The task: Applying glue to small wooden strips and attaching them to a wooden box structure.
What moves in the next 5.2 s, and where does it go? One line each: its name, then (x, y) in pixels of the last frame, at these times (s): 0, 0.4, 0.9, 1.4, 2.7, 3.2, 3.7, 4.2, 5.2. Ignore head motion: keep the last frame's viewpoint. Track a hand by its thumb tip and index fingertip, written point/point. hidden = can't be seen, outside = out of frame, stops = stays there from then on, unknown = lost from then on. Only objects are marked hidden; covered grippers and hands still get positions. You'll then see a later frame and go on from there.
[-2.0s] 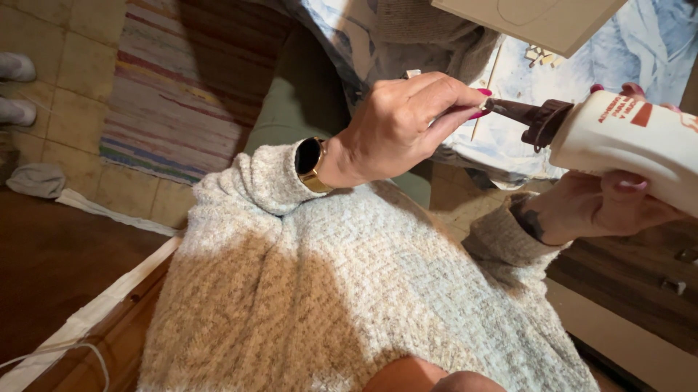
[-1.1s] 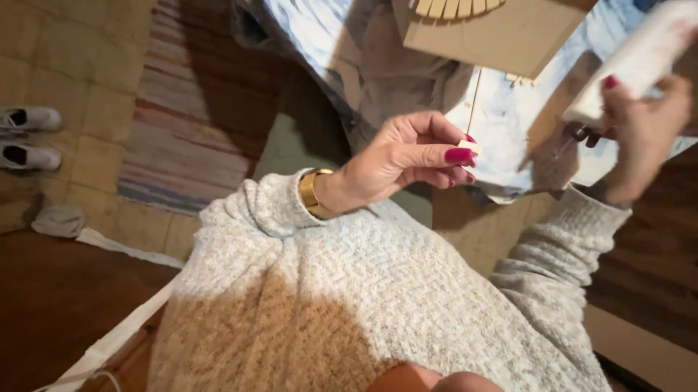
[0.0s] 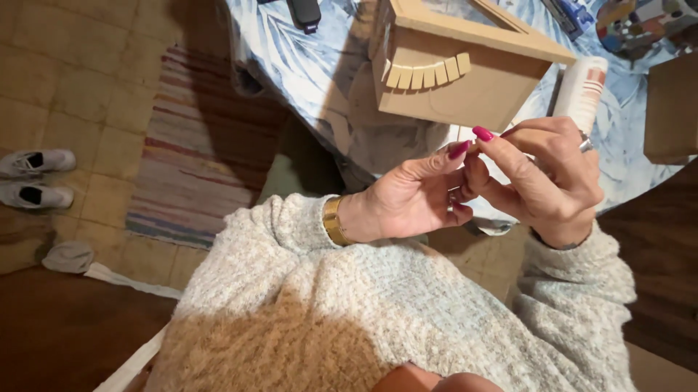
small wooden strip: (474, 145) (476, 146) (480, 141) (489, 88) (486, 83) (486, 81) (485, 82) (484, 85) (472, 88)
left hand: (448, 156)/(464, 151) (455, 155)/(467, 153) (452, 161)/(474, 156) (457, 195)/(455, 150) (431, 241)/(436, 202) (423, 236)/(429, 199) (422, 237)/(426, 199) (418, 233)/(422, 200) (418, 228)/(423, 200)
right hand: (482, 151)/(485, 132) (484, 150)/(486, 129) (479, 143)/(496, 118) (498, 103)/(492, 84) (494, 104)/(496, 90) (492, 102)/(494, 88) (494, 98)/(492, 88) (495, 112)/(502, 79) (501, 105)/(493, 85)

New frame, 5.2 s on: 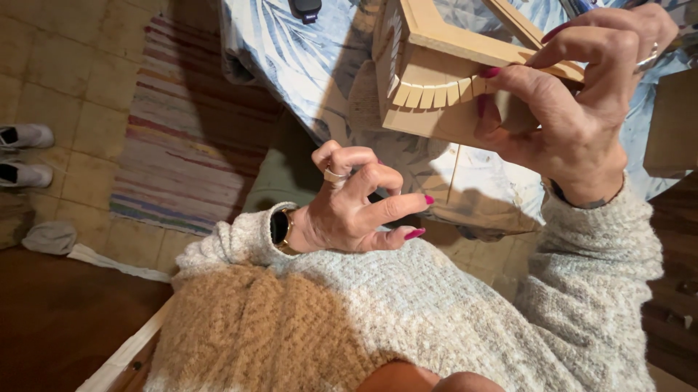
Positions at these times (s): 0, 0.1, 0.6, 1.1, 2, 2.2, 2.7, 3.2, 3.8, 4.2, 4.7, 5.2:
small wooden strip: (480, 84) (479, 85) (484, 85) (484, 83) (500, 83) (501, 83) (500, 83) (503, 84) (502, 84) (500, 88) (489, 88) (487, 89)
right hand: (509, 103)/(502, 82) (506, 104)/(499, 81) (498, 106)/(507, 77) (506, 104)/(507, 78) (519, 105)/(506, 80) (521, 104)/(508, 81) (518, 107)/(510, 85) (479, 138)/(497, 111) (486, 127)/(500, 103) (505, 120)/(512, 87) (518, 108)/(501, 90) (520, 108)/(501, 95)

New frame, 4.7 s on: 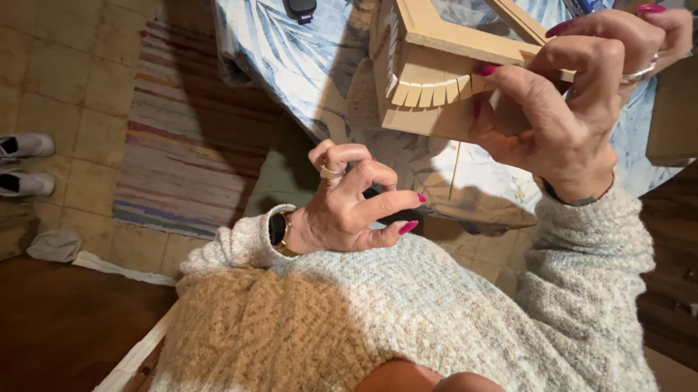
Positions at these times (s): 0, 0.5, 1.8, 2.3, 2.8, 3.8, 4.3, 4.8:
white glue bottle with brown nozzle: hidden hidden (612, 171) (612, 171) (612, 171) (574, 96) (582, 166) (573, 173)
small wooden strip: (479, 82) (477, 83) hidden hidden (456, 37) (456, 37) hidden hidden
small wooden strip: hidden hidden hidden hidden (442, 195) (425, 190) (445, 154) (430, 162)
left hand: (410, 223)/(415, 201) (410, 223)/(414, 201) (415, 207)/(426, 195) (416, 209)/(432, 198) (429, 196)/(440, 193) (414, 196)/(420, 182) (436, 162)/(435, 145) (424, 167)/(429, 155)
right hand: (513, 100)/(495, 82) (516, 100)/(495, 88) (532, 165)/(534, 153) (519, 131)/(521, 135) (444, 206)/(448, 195) (561, 97)/(563, 95) (594, 177)/(610, 135) (597, 222)/(613, 168)

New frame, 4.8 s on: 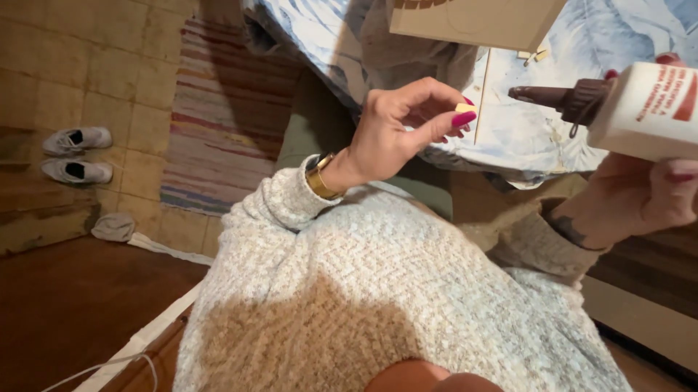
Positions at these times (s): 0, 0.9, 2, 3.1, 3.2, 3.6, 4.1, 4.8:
white glue bottle with brown nozzle: (643, 111) (612, 142) (607, 149) (609, 150) (610, 149) (632, 94) (655, 44) outside
small wooden strip: (465, 109) (461, 129) (466, 141) (464, 141) (464, 140) (467, 141) (487, 117) (488, 97)
left hand: (458, 115)/(464, 101) (461, 142)/(451, 116) (465, 163)/(453, 135) (464, 166)/(450, 139) (464, 167)/(449, 140) (467, 170)/(461, 149) (457, 90)/(478, 103) (461, 103)/(476, 111)
right hand: (675, 165)/outside (635, 185)/(651, 121) (638, 182)/(643, 141) (647, 178)/(636, 142) (644, 182)/(636, 148) (670, 109)/(667, 80) (626, 46)/(666, 34) (480, 115)/(479, 103)

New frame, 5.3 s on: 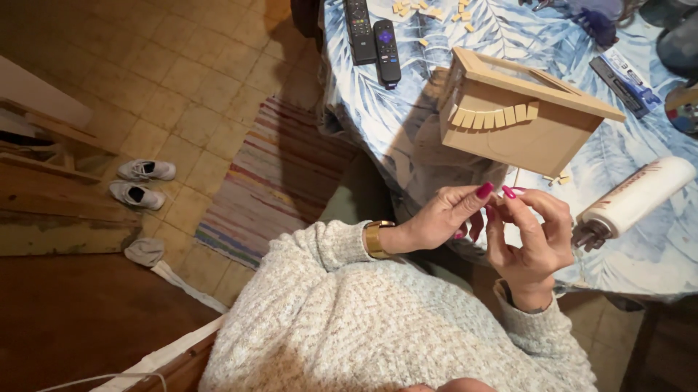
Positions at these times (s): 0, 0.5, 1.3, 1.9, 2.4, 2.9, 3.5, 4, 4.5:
small wooden strip: (497, 196) (564, 186) (600, 145) (589, 145) (585, 142) stops
left hand: (485, 195)/(503, 205) (487, 212)/(515, 219) (490, 269)/(499, 247) (489, 267)/(494, 253) (487, 268)/(491, 255) stops
right hand: (500, 209)/(507, 194) (547, 194)/(589, 193) (575, 157)/(588, 160) (568, 161)/(573, 160) (568, 160)/(570, 157) (564, 161)/(566, 158) (565, 165)/(570, 160) (554, 171)/(567, 158) (550, 172)/(569, 158)

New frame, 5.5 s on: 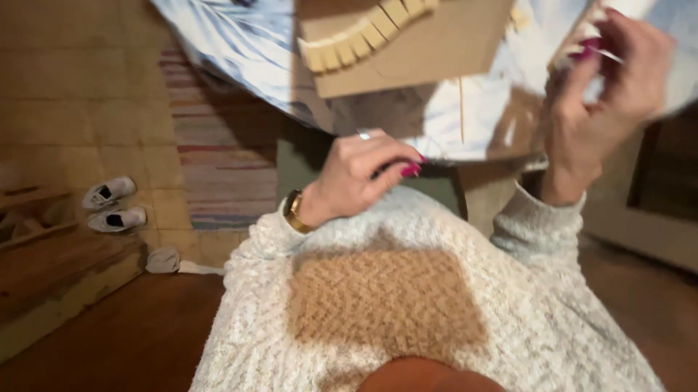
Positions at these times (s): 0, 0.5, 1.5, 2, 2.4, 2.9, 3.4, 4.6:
white glue bottle with brown nozzle: (583, 33) (583, 33) (583, 33) (583, 33) (583, 33) (612, 29) (603, 139) (552, 152)
small wooden strip: hidden hidden (456, 115) (426, 158) (435, 174) (453, 162) (439, 146) (432, 139)
left hand: (412, 168)/(414, 162) (419, 164)/(425, 148) (418, 163)/(425, 137) (416, 162)/(420, 148) (426, 178)/(433, 164) (441, 166)/(450, 151) (439, 154)/(431, 138) (429, 144)/(421, 126)
right hand: (606, 61)/(615, 24) (504, 21)/(513, 12) (459, 125)/(517, 104) (437, 160)/(469, 127) (617, 55)/(689, 31) (568, 42)/(602, 15) (662, 160)/(641, 86) (623, 185)/(673, 110)

